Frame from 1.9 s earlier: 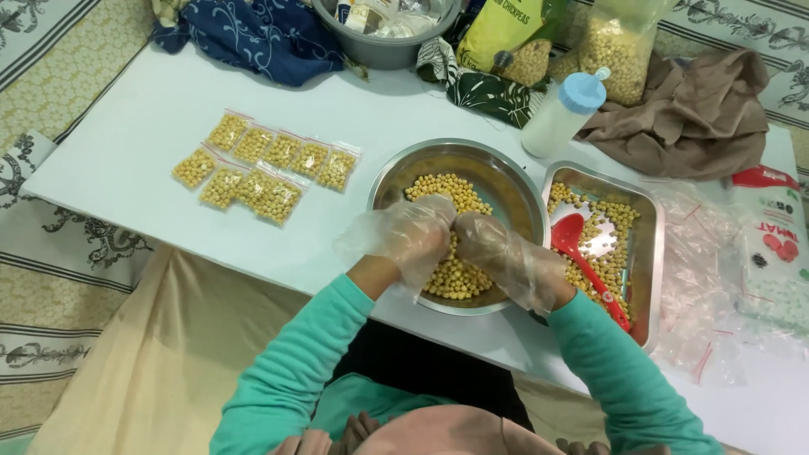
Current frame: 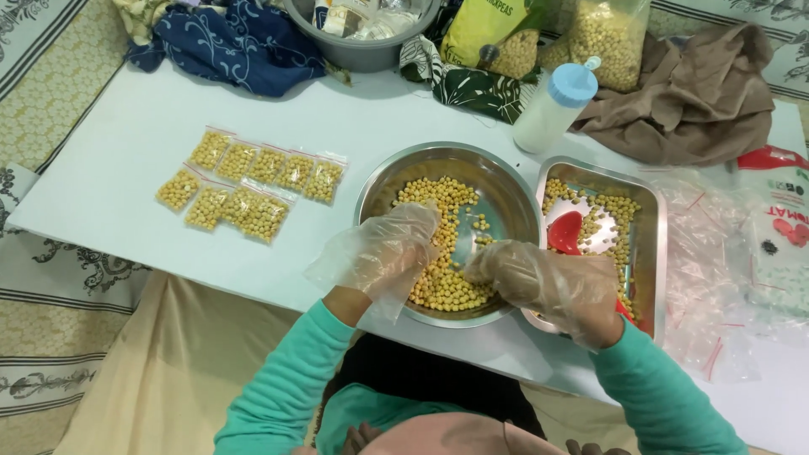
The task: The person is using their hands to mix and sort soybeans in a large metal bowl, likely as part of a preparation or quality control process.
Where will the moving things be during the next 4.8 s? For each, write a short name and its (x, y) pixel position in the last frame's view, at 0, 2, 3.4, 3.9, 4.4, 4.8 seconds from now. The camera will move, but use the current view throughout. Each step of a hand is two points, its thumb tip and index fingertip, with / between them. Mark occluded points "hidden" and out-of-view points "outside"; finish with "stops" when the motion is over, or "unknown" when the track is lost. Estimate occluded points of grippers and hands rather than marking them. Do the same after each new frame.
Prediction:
pile of yellow soybeans: (441, 245) (459, 252) (443, 224) (442, 236) stops
left hand: (438, 247)/(435, 235) (430, 262)/(413, 256) (429, 238)/(400, 203) (430, 236)/(430, 207) (436, 273)/(436, 235) (389, 228)/(410, 207)
right hand: (501, 278)/(485, 263) (473, 271)/(458, 241) (429, 244)/(422, 248) (465, 233)/(448, 197) (465, 246)/(468, 251) (468, 213)/(459, 205)

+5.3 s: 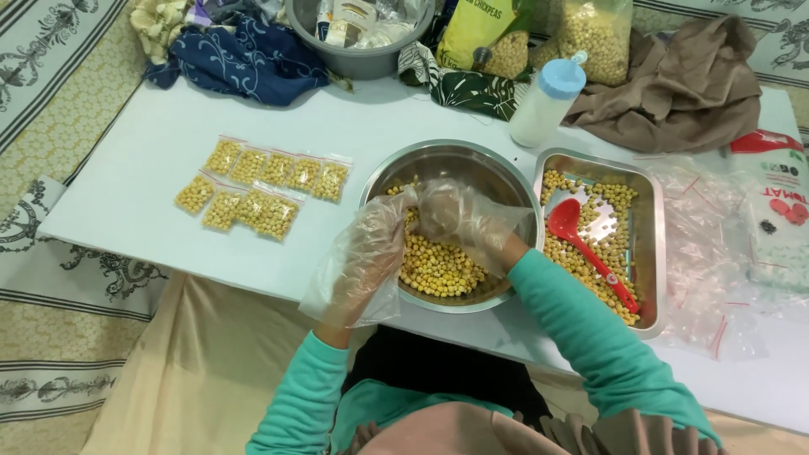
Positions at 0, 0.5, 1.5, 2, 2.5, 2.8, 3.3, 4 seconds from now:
pile of yellow soybeans: (437, 250) (440, 256) (449, 261) (445, 261) (453, 250) (455, 238) (454, 242) (442, 228)
left hand: (396, 217)/(414, 194) (402, 217)/(414, 199) (406, 214)/(411, 200) (401, 211)/(406, 194) (406, 210)/(411, 195) (409, 209)/(415, 196) (429, 224)/(432, 205) (411, 244)/(409, 215)
right hand: (442, 213)/(427, 184) (432, 219)/(420, 181) (470, 202)/(449, 192) (460, 212)/(436, 205) (432, 236)/(416, 223) (480, 267)/(454, 242) (467, 225)/(456, 208) (472, 237)/(456, 194)

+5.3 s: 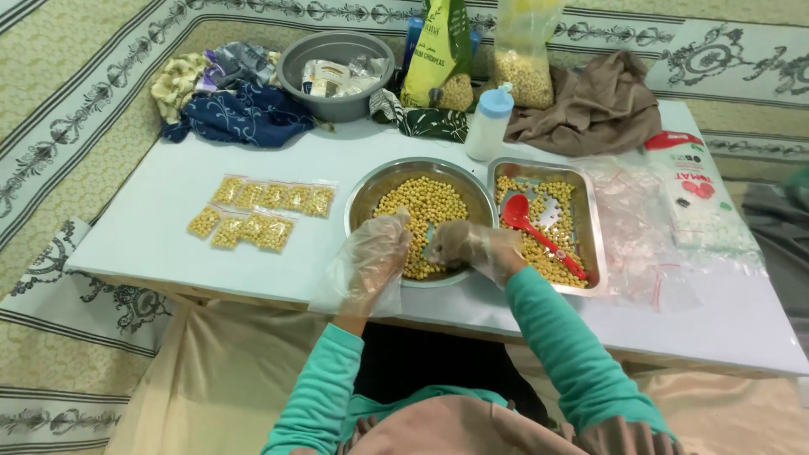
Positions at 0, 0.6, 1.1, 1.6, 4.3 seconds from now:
pile of yellow soybeans: (421, 221) (424, 215) (427, 199) (425, 213) (435, 213)
left hand: (418, 234)/(413, 219) (414, 219)/(415, 214) (416, 203)/(418, 184) (428, 259)/(413, 193) (429, 251)/(417, 233)
right hand: (436, 260)/(433, 256) (454, 214)/(440, 217) (441, 196)/(444, 197) (453, 224)/(441, 190) (442, 218)/(435, 210)

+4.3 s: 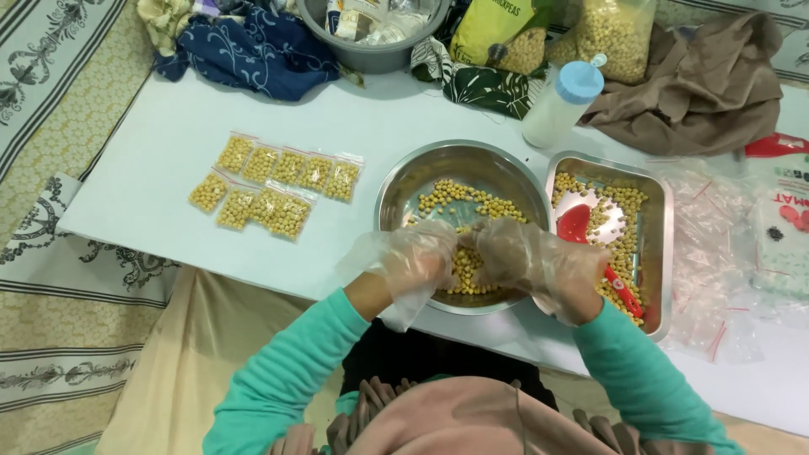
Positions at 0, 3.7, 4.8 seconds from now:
left hand: (454, 277)/(442, 253) (465, 294)/(445, 220) (470, 259)/(456, 246)
right hand: (475, 253)/(468, 236) (495, 279)/(473, 238) (475, 232)/(477, 254)

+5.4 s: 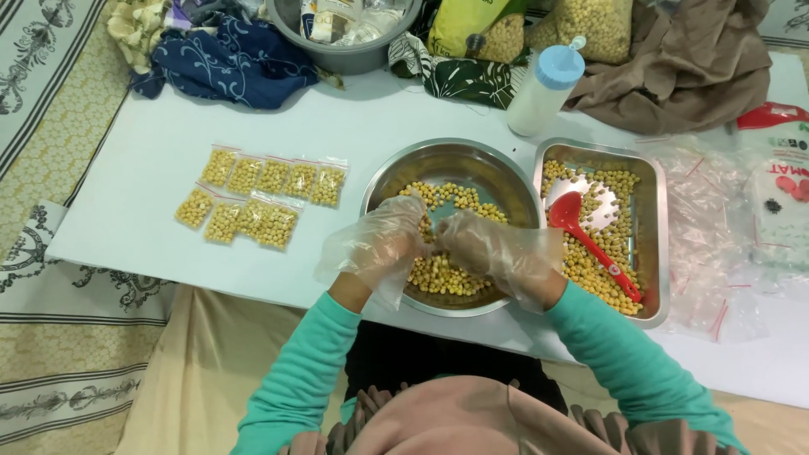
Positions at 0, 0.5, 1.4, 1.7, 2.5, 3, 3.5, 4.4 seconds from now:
pile of yellow soybeans: (449, 240) (450, 226) (461, 209) (458, 209) (453, 215) (451, 239) (450, 231) (440, 230)
left hand: (446, 257)/(414, 216) (456, 229)/(452, 222) (409, 222)/(407, 203) (439, 259)/(427, 240) (441, 240)/(421, 174) (443, 213)/(424, 178) (441, 209)/(429, 181) (445, 244)/(437, 231)
right hand: (439, 238)/(437, 260) (454, 215)/(450, 231) (451, 242)/(425, 243) (489, 225)/(466, 229) (472, 228)/(457, 210) (507, 190)/(478, 180) (476, 211)/(462, 209) (461, 229)/(463, 239)

